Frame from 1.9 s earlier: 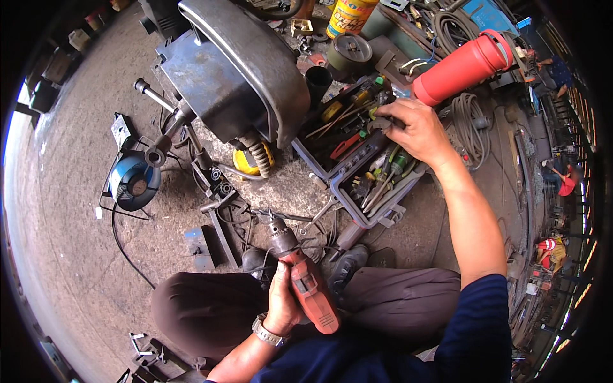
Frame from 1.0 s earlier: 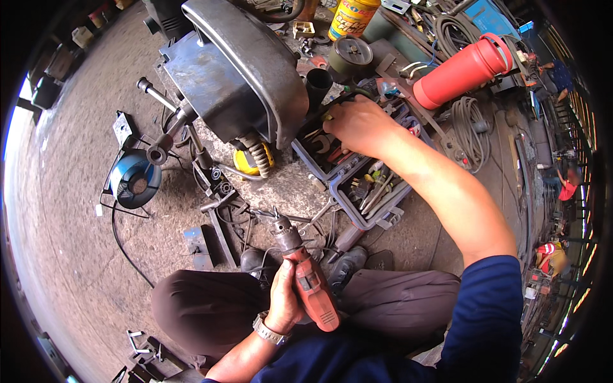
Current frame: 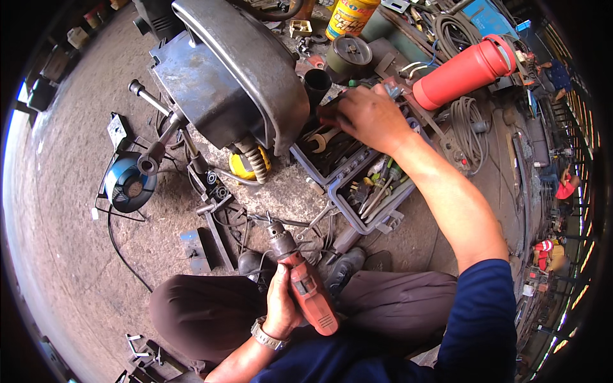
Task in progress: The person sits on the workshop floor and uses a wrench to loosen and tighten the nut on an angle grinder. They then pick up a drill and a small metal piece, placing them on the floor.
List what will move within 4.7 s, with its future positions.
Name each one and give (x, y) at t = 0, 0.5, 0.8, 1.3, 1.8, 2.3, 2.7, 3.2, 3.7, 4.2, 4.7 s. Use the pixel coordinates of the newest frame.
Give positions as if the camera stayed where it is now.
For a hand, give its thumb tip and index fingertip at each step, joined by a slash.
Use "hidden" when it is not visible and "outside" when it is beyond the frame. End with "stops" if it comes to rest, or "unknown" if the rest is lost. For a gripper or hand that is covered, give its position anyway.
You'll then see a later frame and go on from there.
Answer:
red electric drill: (302, 281) (303, 279) (305, 279) (303, 278) (303, 278) (306, 279) (307, 279) (309, 280) (311, 282) (323, 282) (326, 285)
red-handled pliers: (330, 121) (321, 138) (328, 139) (339, 142) (349, 144) (354, 108) (351, 127) stops
right hand: (342, 120)/(345, 111) (348, 148)/(341, 141) (346, 150)/(342, 143) (338, 123)/(332, 111) (375, 136)/(375, 119) (365, 115)/(360, 92) (370, 137)/(367, 126) (374, 148)/(375, 145) (378, 143)/(372, 140) (369, 132)/(366, 128) (360, 129)/(362, 126)

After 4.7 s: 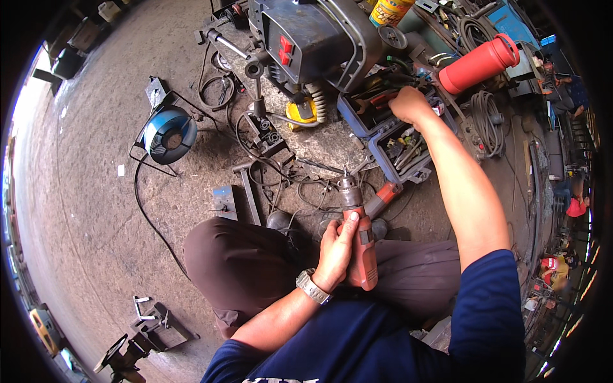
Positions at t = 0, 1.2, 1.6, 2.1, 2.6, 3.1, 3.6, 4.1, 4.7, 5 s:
red electric drill: (360, 233) (336, 237) (337, 237) (335, 235) (342, 246) (354, 235) (356, 234) (342, 248) (349, 222) (338, 213)
long dark drill bit: (322, 166) (313, 158) (336, 135) stops
left hand: (352, 213)/(355, 222) (335, 222)/(327, 224) (338, 220)/(328, 221) (332, 217)/(324, 216) (338, 215)/(340, 217) (337, 199)/(342, 198) (342, 200)/(346, 201) (346, 220)/(340, 216) (358, 191)/(339, 190) (345, 193)/(334, 176)
right hand: (395, 102)/(396, 102) (323, 160)/(328, 151) (337, 157)/(347, 157) (340, 179)/(341, 181) (385, 150)/(384, 160) (344, 248)/(354, 219) (335, 244)/(344, 226) (343, 238)/(347, 231) (404, 228)/(404, 220) (397, 228)/(396, 221)

